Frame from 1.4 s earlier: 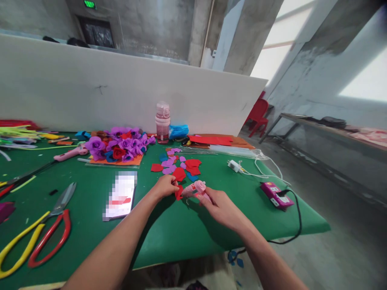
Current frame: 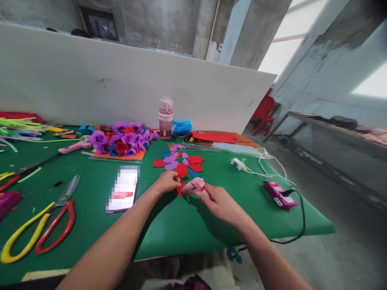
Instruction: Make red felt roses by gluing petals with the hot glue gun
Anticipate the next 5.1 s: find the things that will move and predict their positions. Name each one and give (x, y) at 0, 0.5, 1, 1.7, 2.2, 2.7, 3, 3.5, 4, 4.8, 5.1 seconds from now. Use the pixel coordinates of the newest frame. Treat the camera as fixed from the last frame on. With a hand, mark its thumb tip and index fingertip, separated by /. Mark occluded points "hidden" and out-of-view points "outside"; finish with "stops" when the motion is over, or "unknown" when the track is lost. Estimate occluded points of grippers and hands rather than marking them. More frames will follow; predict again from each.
pink hot glue gun: (197, 185) (196, 185) (198, 184) (203, 180) (196, 186) (200, 183) (204, 180) (196, 185) (198, 183) (206, 176) (200, 183)
right hand: (198, 192)/(200, 198) (197, 191)/(198, 198) (200, 190)/(199, 196) (205, 186)/(206, 195) (199, 192)/(200, 198) (203, 189)/(201, 194) (205, 187)/(206, 196) (198, 190)/(200, 198) (200, 189)/(202, 195) (207, 183)/(209, 193) (201, 189)/(205, 199)

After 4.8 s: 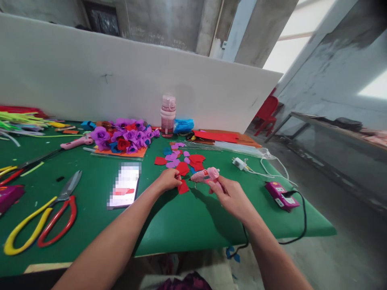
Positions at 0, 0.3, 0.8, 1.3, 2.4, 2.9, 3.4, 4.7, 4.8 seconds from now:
pink hot glue gun: (208, 175) (201, 181) (201, 182) (223, 174) (227, 174) stops
red felt petal: (183, 187) (182, 187) (182, 187) (183, 186) (173, 165) (179, 165) hidden (183, 151) (182, 151)
red felt rosebud on wire stem: hidden hidden hidden hidden (169, 148) (166, 150) (177, 150) (180, 154) (179, 155)
left hand: (180, 184)/(179, 184) (180, 183)/(179, 184) (180, 184)/(179, 184) (183, 183)/(179, 182) (175, 160)/(169, 162) (171, 157)/(169, 160) (176, 156)/(172, 159) (184, 162)/(181, 163) (184, 162)/(181, 162)
right hand: (209, 182)/(211, 192) (203, 188)/(206, 197) (203, 188)/(205, 196) (224, 176)/(219, 179) (175, 160)/(172, 160) (180, 160)/(185, 166) unknown

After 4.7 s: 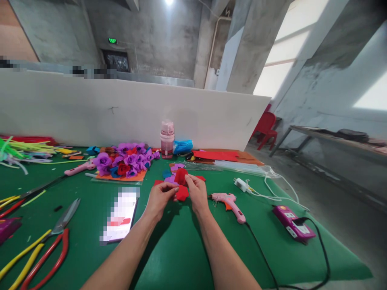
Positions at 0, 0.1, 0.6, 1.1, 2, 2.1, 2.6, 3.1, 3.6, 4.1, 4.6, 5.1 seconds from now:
red felt petal: (181, 176) (180, 177) (180, 176) (180, 178) (175, 174) (175, 173) (175, 172) (174, 173) stops
left hand: (182, 188)/(179, 189) (182, 189)/(179, 188) (182, 189)/(179, 188) (181, 188)/(178, 188) (178, 187)/(175, 186) (178, 186)/(175, 185) (180, 187)/(178, 185) (171, 182)/(170, 180) stops
right hand: (186, 175)/(182, 184) (185, 175)/(180, 182) (185, 175)/(180, 181) (184, 176)/(179, 175) (180, 179)/(177, 179) (176, 182)/(176, 181) (176, 182)/(177, 182) (174, 182)/(175, 182) (173, 182)/(175, 183) (175, 181)/(178, 181) (175, 181)/(177, 182) (175, 182)/(178, 179)

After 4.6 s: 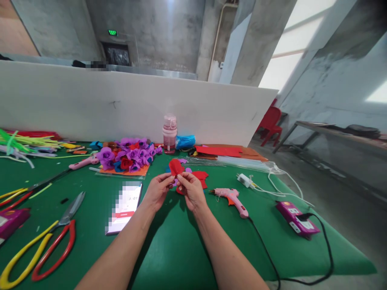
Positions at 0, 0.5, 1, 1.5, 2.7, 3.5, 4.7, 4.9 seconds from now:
red felt petal: (176, 168) (174, 167) (176, 165) (172, 168) (174, 168) (173, 167) (170, 168) (168, 167)
left hand: (176, 178)/(177, 174) (176, 178)/(174, 175) (171, 174)/(168, 171) (174, 174)/(174, 174) (175, 176)/(175, 175) (175, 176)/(174, 174) (174, 176)/(172, 175) (172, 174)/(169, 174)

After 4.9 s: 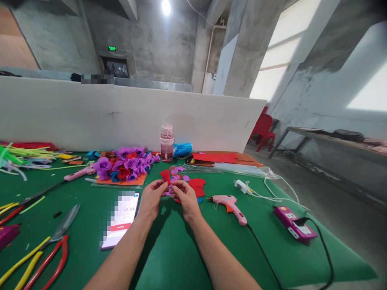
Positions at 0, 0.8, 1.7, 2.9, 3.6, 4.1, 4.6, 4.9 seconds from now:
pink hot glue gun: (228, 202) (228, 202) (232, 204) (216, 197) (228, 200) stops
red felt petal: (166, 176) (178, 182) (183, 186) (179, 183) (178, 182) (181, 184) stops
red felt rosebud on wire stem: (167, 179) (178, 186) (182, 190) (179, 187) (179, 186) (182, 187) stops
left hand: (170, 183)/(167, 183) (182, 190)/(177, 190) (185, 195)/(181, 194) (184, 191)/(178, 192) (182, 189)/(178, 189) (185, 194)/(182, 192) (187, 196)/(184, 195) (188, 196)/(184, 196)
right hand: (173, 186)/(173, 184) (239, 201)/(241, 208) (238, 215)/(232, 214) (216, 203)/(212, 206) (229, 200)/(233, 208) (185, 194)/(182, 191) stops

